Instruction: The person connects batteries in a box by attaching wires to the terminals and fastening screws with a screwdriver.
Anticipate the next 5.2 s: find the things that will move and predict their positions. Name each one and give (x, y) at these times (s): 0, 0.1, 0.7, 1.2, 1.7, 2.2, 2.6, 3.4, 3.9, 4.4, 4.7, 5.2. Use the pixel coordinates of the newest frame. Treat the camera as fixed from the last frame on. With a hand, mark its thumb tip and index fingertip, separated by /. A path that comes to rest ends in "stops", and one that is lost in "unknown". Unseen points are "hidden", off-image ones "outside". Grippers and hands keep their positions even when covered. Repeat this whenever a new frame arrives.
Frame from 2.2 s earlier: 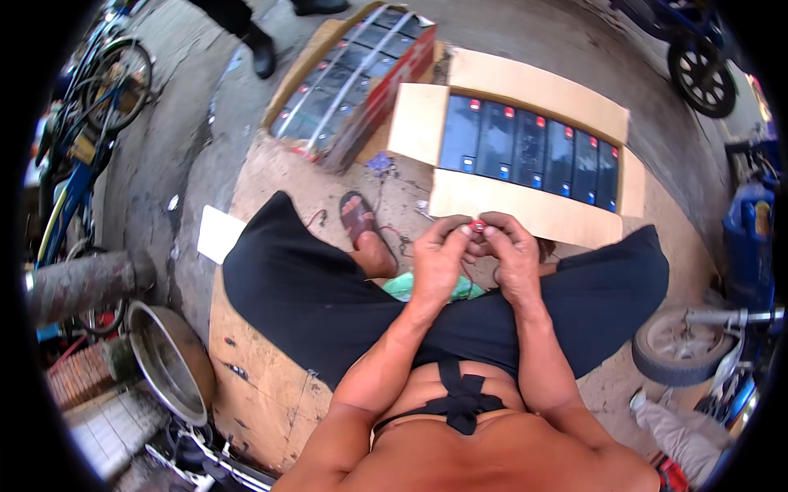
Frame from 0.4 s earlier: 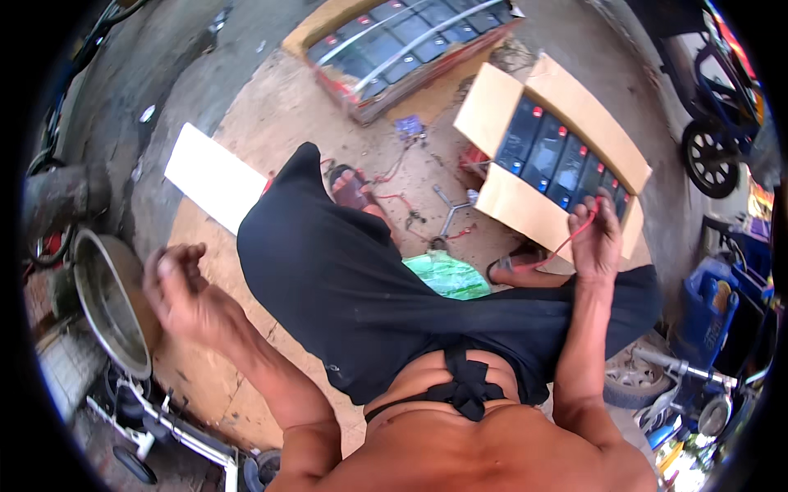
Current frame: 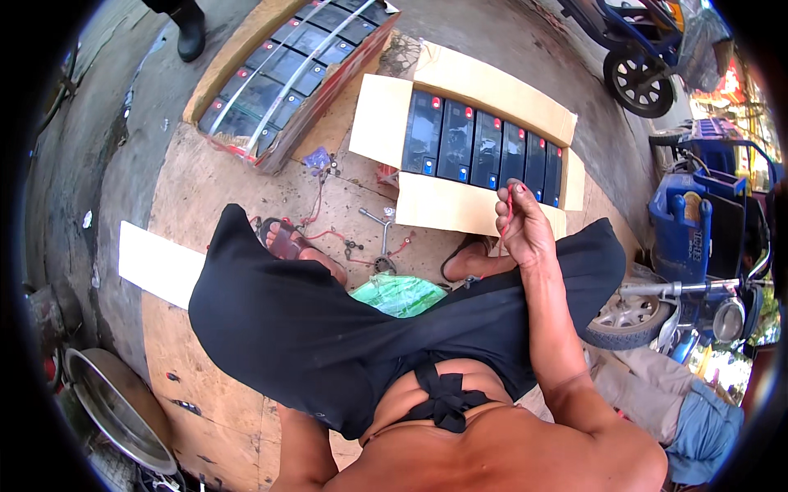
red jumper wire: (508, 215) (505, 218) (474, 219) (472, 223) (473, 225) (471, 227) (468, 231) (442, 176) (438, 171) (440, 169) (463, 151) (460, 152)
red-handled screwdriver: hidden hidden (139, 364) (424, 235) (501, 231) (486, 225) (507, 237) (482, 98) (476, 96) (489, 88) (485, 89) hidden
left hand: (275, 342)/(273, 342) (279, 349)/(277, 349) (163, 389)/(151, 380) (391, 276)/(383, 227) (477, 258)/(486, 229) (463, 252)/(468, 225) (482, 270)/(508, 249) (488, 91)/(474, 83) (479, 85)/(466, 81) (490, 92)/(483, 84) (479, 95)/(474, 93) (508, 90)/(503, 80)
right hand: (519, 186)/(511, 182) (517, 186)/(509, 182) (485, 189)/(475, 177) (486, 196)/(477, 182) (487, 197)/(479, 181) (483, 198)/(477, 184) (476, 202)/(473, 188) (454, 118)/(453, 119) (451, 120)/(447, 120) (451, 126)/(447, 128) (483, 110)/(485, 99) (478, 95)/(474, 89)

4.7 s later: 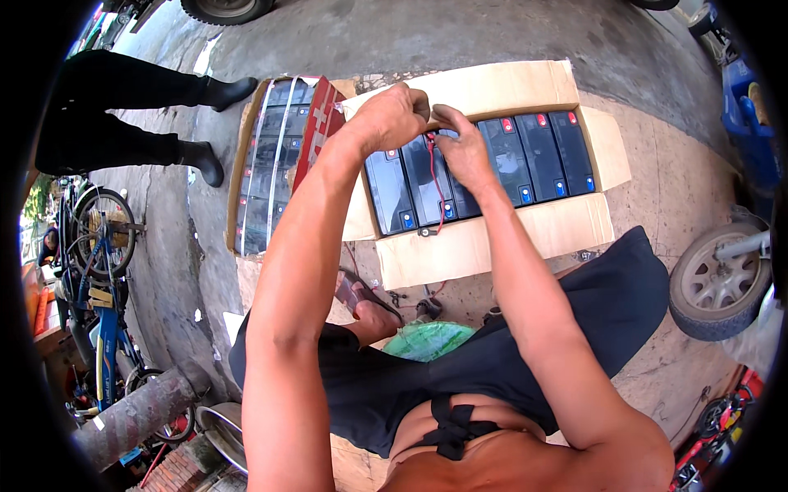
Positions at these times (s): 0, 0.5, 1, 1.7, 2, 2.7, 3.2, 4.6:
red-handled screwdriver: (422, 112) hidden hidden hidden (430, 126) hidden hidden (340, 96)
left hand: (418, 124)/(415, 123) (436, 103)/(429, 93) (440, 94)/(423, 89) (440, 102)/(430, 95) (433, 105)/(423, 97) (442, 102)/(423, 93) (428, 104)/(419, 100) (333, 114)/(337, 103)
right hand: (442, 130)/(441, 114) (422, 121)/(419, 115) (423, 120)/(418, 110) (426, 129)/(430, 116) (429, 156)/(447, 139) (433, 121)/(435, 111) (428, 122)/(430, 111) (443, 196)/(434, 186)

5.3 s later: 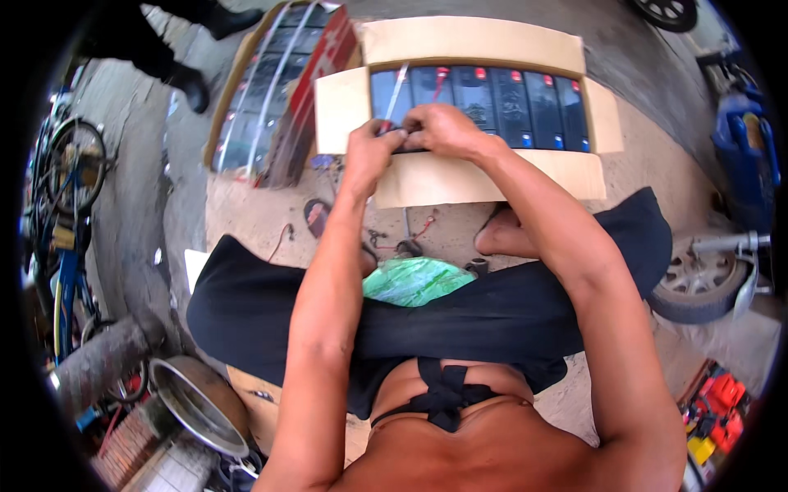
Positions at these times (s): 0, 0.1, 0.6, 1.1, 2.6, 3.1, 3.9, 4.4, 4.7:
red jumper wire: (435, 98) (439, 96) (399, 117) (391, 111) (427, 105) stops
red-handled screwdriver: (388, 119) (378, 123) (350, 133) (334, 137) (375, 134) (374, 137) (377, 136) stops
small metal screw: hidden hidden hidden (551, 233) (399, 145) (398, 147) (399, 148) stops
left hand: (401, 131)/(394, 128) (399, 132)/(396, 128) (355, 134)/(353, 137) (346, 146)/(345, 146) (391, 143)/(392, 136) (391, 145)/(390, 137) (391, 146)/(390, 138) (392, 146)/(391, 139) (396, 148)/(396, 142)
right hand: (412, 143)/(409, 131) (425, 136)/(416, 113) (630, 185)/(628, 186) (546, 227)/(549, 239) (406, 145)/(404, 140) stops

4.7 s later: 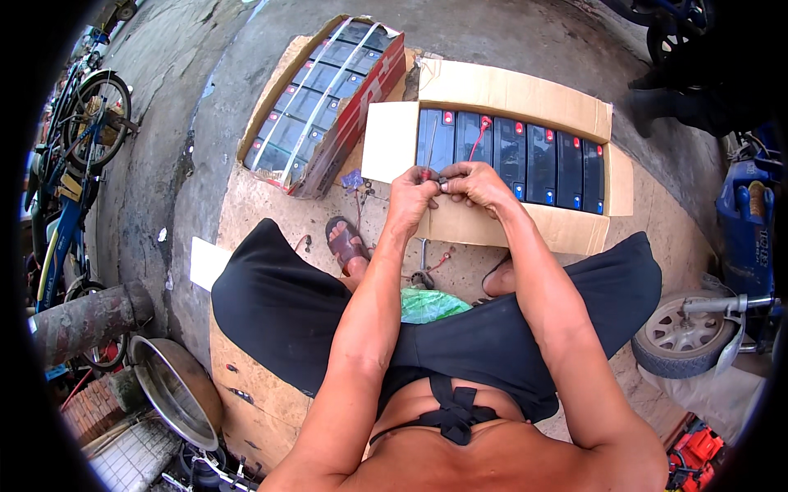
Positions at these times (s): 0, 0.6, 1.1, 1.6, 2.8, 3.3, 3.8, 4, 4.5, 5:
red-handled screwdriver: (427, 170) (405, 202) (413, 215) (417, 207) (439, 176) hidden hidden hidden hidden hidden
left hand: (438, 184)/(439, 178) (400, 213)/(390, 189) (410, 227)/(409, 213) (413, 219)/(412, 207) (428, 168)/(432, 166) (435, 165)/(431, 161) (433, 150)/(436, 148) (436, 151)/(439, 147) (445, 156)/(442, 151) (462, 158)/(452, 145)

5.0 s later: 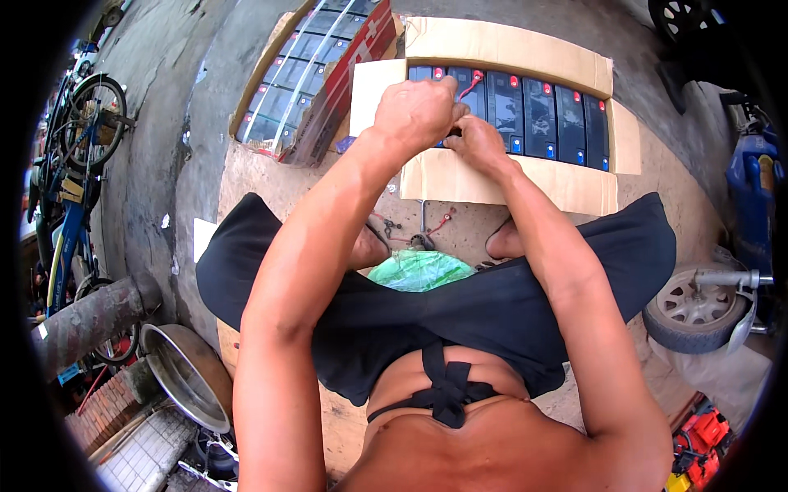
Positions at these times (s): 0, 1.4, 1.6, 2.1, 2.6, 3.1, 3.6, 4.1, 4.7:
left hand: (453, 110)/(441, 98) (456, 109)/(444, 101) (453, 112)/(444, 103) (449, 108)/(438, 101) (458, 114)/(445, 103) (445, 113)/(442, 102) (438, 113)/(430, 104) (436, 112)/(433, 103) (443, 112)/(432, 104)
right hand: (451, 143)/(447, 134) (449, 142)/(457, 138) (449, 142)/(457, 137) (449, 134)/(457, 126) (449, 130)/(456, 126) (446, 124)/(455, 118) (448, 132)/(457, 125) (455, 131)/(459, 124) (459, 128)/(475, 121)

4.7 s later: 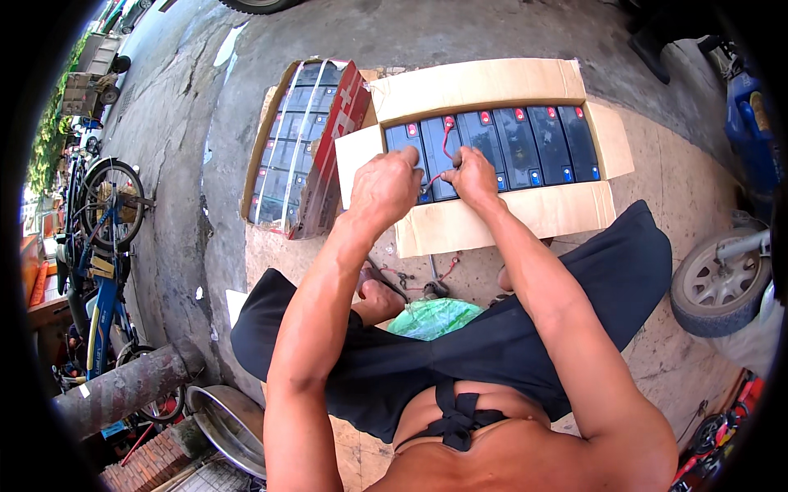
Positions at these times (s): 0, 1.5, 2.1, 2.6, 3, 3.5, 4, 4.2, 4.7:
red-handled screwdriver: (417, 175) (405, 191) (423, 187) (366, 216) (316, 243) (255, 279) (372, 270) (404, 275) (390, 288)
red jumper wire: (445, 274) (445, 274) (445, 274) (445, 274) (445, 274) (445, 274) (436, 283) (442, 283) (434, 292)
left hand: (418, 173)/(407, 167) (398, 193)/(384, 192) (399, 195)/(394, 196) (405, 188)/(401, 188) (413, 147)/(405, 144) (273, 276)/(265, 288) (380, 276)/(378, 279) (411, 281)/(407, 281) (398, 292)/(390, 293)
right hand: (445, 176)/(459, 165) (440, 175)/(454, 160) (441, 175)/(455, 160) (440, 173)/(456, 158) (442, 176)/(459, 162) (444, 168)/(461, 153) (454, 272)/(456, 264) (460, 257)/(472, 255) (456, 260)/(458, 262)

